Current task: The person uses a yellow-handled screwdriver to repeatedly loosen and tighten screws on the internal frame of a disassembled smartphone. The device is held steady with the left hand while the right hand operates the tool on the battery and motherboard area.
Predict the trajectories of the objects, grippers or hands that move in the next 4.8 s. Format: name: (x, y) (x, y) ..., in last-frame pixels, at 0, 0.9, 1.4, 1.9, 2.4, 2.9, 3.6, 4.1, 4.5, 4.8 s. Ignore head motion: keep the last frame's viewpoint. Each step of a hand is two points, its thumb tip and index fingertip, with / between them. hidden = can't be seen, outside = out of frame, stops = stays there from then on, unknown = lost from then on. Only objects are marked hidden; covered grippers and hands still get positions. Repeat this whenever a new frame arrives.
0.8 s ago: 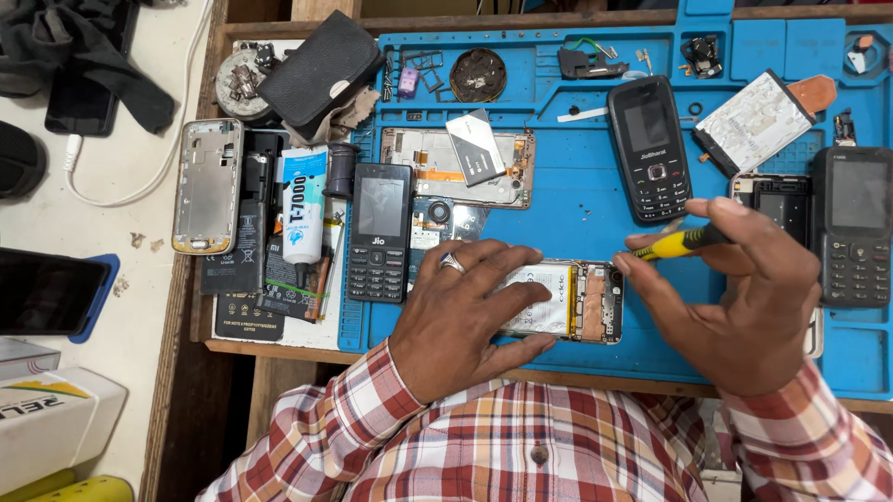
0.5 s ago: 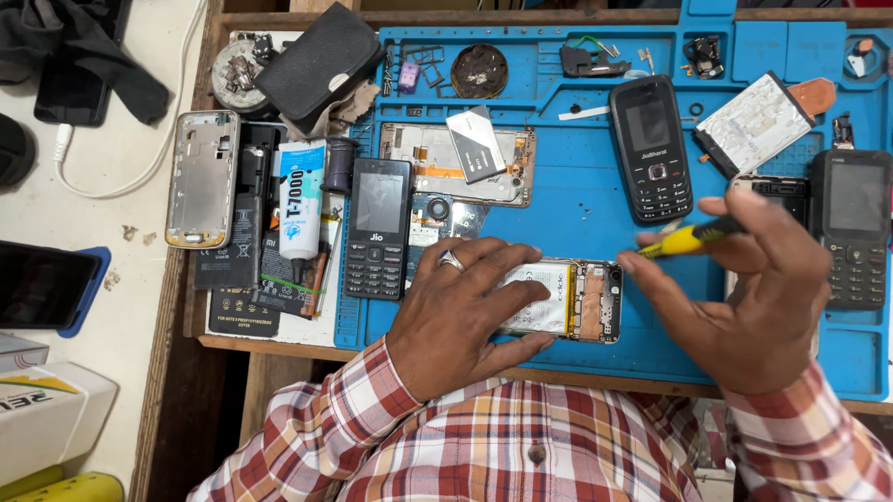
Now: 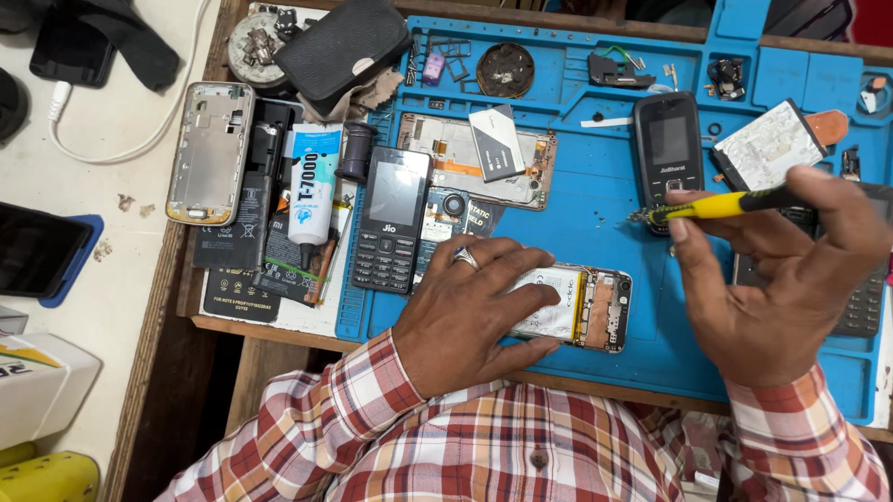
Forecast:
yellow and black screwdriver: (717, 206) (683, 236) (657, 242) (673, 277) (677, 280) (687, 281) (751, 295) (740, 306) (720, 308) (714, 310)
left hand: (552, 349)/(547, 302) (541, 327)/(544, 291) (545, 330)/(537, 316) (539, 325)/(533, 315) (544, 329)/(533, 314) (546, 329)/(538, 303) (563, 352)/(561, 287) stops
right hand: (688, 231)/(788, 190) (658, 263)/(759, 186) (636, 266)/(716, 188) (642, 295)/(758, 235) (644, 296)/(772, 239) (656, 296)/(781, 235) (713, 299)/(837, 270) (704, 310)/(818, 266) (688, 314)/(794, 267) (678, 318)/(771, 264)

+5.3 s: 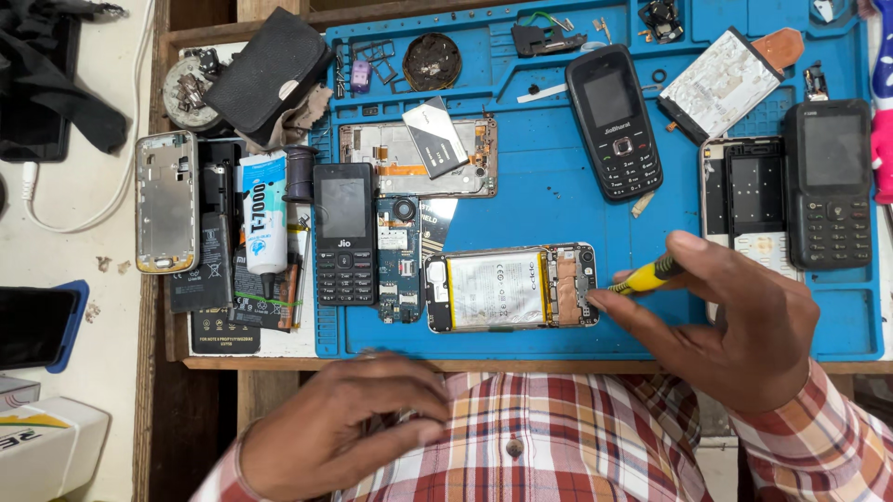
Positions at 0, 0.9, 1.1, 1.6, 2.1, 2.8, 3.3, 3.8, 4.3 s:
left hand: (433, 438)/(445, 422) (389, 385)/(399, 370) (389, 383)/(402, 373) (388, 377)/(406, 368) (389, 401)/(401, 371) (510, 339)/(497, 250) stops
right hand: (612, 297)/(677, 220) (617, 317)/(660, 242) (602, 291)/(666, 220) (600, 306)/(662, 242) (609, 299)/(669, 225) (606, 313)/(678, 246) (611, 316)/(677, 237) (608, 318)/(651, 237) (604, 302)/(686, 230)

